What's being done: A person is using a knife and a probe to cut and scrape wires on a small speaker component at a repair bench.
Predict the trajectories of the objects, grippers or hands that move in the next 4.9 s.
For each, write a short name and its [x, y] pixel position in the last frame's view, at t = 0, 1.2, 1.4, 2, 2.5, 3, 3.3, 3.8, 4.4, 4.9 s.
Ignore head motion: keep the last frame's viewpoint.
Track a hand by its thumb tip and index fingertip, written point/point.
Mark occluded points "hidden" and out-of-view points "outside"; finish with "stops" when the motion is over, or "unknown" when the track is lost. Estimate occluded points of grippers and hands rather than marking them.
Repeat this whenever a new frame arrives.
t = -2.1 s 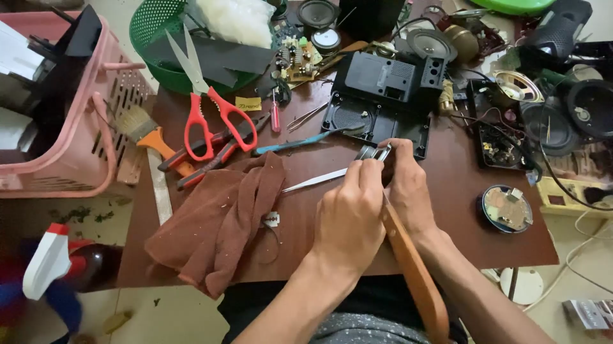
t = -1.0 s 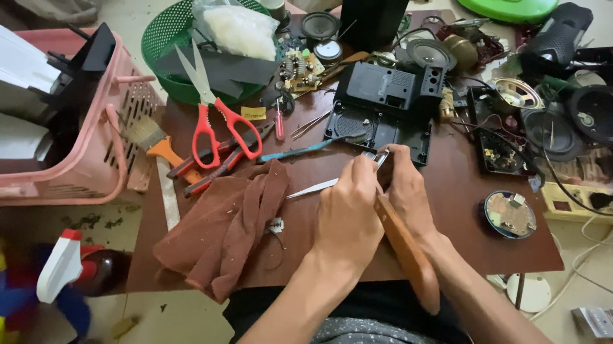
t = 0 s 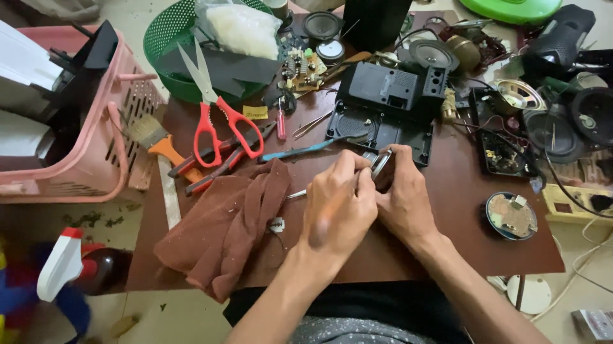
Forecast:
wooden-handled knife: [344, 194] [352, 195] [360, 185] [340, 189] [364, 191] [341, 192] [367, 194] [366, 196] [371, 195] [380, 177]

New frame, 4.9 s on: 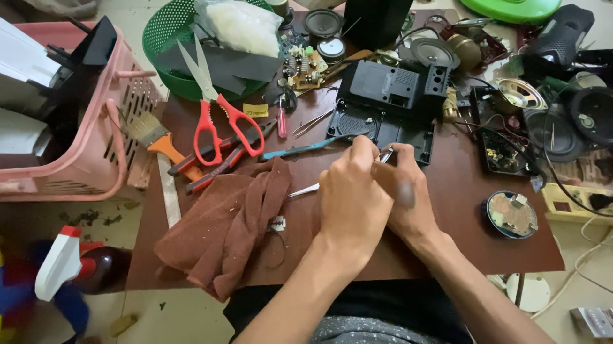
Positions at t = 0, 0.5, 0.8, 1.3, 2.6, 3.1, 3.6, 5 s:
wooden-handled knife: [385, 176] [346, 222] [358, 212] [383, 202] [378, 217] [327, 206] [351, 198] [319, 180]
small round metal speaker: [385, 158] [382, 163] [381, 164] [384, 165] [381, 162] [378, 163] [382, 166] [376, 166]
left hand: [374, 167]/[374, 161] [374, 178]/[374, 178] [369, 174]/[370, 176] [375, 170]/[377, 169] [373, 167]/[375, 170] [367, 173]/[362, 176] [370, 170]/[367, 169] [363, 167]/[360, 167]
right hand: [365, 183]/[378, 155] [370, 178]/[389, 147] [366, 182]/[388, 151] [378, 169]/[385, 152] [373, 175]/[383, 153] [363, 183]/[383, 150] [365, 183]/[381, 155] [357, 186]/[379, 148]

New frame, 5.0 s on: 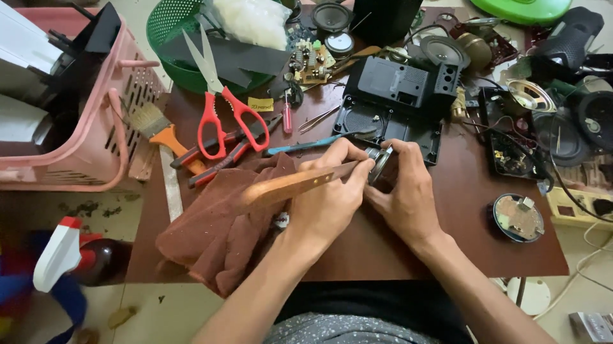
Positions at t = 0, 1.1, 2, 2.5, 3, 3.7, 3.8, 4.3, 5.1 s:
wooden-handled knife: [324, 176] [345, 208] [331, 186] [343, 197] [339, 156] [335, 175] [330, 172] [330, 180] [325, 191]
left hand: [369, 163]/[366, 163] [374, 170]/[370, 171] [367, 168]/[363, 169] [366, 167]/[364, 169] [371, 158]/[365, 159] [369, 164]/[365, 165] [364, 162]/[360, 165] [366, 165]/[365, 168] [361, 175]/[359, 178]

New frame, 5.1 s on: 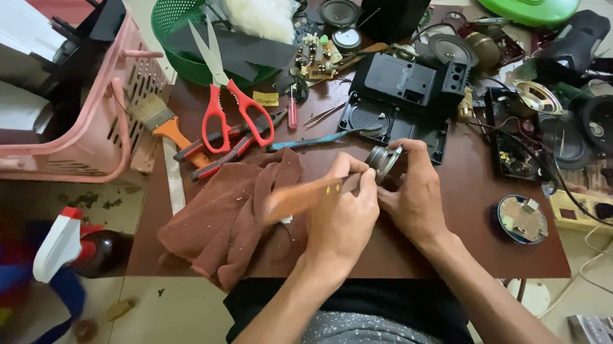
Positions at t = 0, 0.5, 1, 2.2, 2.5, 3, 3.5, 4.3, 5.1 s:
wooden-handled knife: [330, 188] [340, 181] [339, 166] [354, 196] [358, 208] [357, 202] [359, 205] [326, 199] [352, 216]
left hand: [368, 173]/[365, 176] [382, 161]/[376, 162] [378, 162]/[370, 161] [378, 165]/[374, 166] [381, 169]/[378, 169] [382, 164]/[378, 165] [383, 165]/[379, 167] [363, 173]/[362, 174] [349, 163]/[354, 164]

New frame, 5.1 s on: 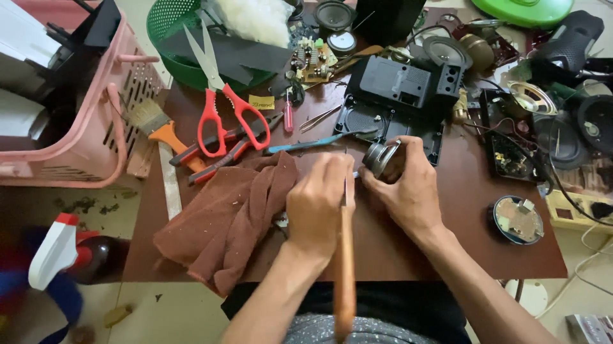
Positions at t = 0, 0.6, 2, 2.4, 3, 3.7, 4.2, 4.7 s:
wooden-handled knife: [347, 218] [329, 183] [352, 218] [322, 119] [301, 120] stops
small round metal speaker: [384, 160] [384, 158] [383, 162] [383, 160] [384, 161] [383, 161] [375, 161] [372, 163]
flat pointed metal probe (tweezers): [355, 175] [355, 175] [355, 175] [355, 175] [350, 191] [350, 181] [336, 133] [343, 133]
left hand: [344, 164]/[349, 166] [374, 161]/[369, 162] [368, 166]/[366, 165] [327, 165]/[326, 163] [361, 191]/[333, 171] [337, 193]/[338, 198] [344, 142]/[345, 149] [362, 133]/[357, 140]
right hand: [363, 173]/[392, 142] [366, 174]/[389, 141] [365, 178]/[385, 141] [363, 175]/[396, 142] [361, 174]/[395, 142] [363, 175]/[393, 142] [359, 176]/[385, 142] [358, 183]/[376, 141]

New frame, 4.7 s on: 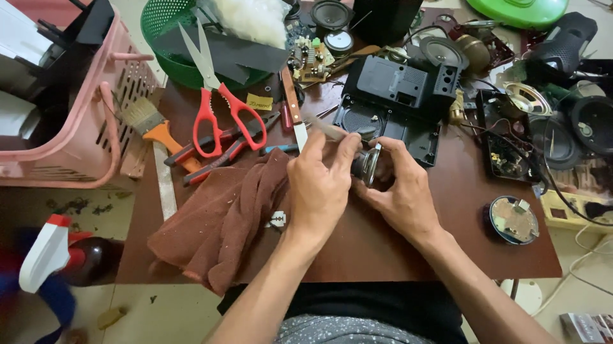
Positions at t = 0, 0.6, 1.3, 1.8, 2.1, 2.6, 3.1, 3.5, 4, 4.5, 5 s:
flat pointed metal probe (tweezers): [337, 134] [351, 120] [349, 123] [352, 123] [363, 120] [365, 119] [353, 141] [347, 161] [359, 171] [348, 168] [351, 175]
left hand: [357, 134]/[353, 141] [366, 125]/[356, 132] [365, 131]/[360, 134] [365, 129]/[358, 133] [376, 124]/[369, 133] [376, 130]/[366, 131] [370, 155]/[361, 152] [365, 166]/[366, 160] [356, 169]/[368, 165] [360, 160]/[363, 161] [365, 169]/[368, 165]

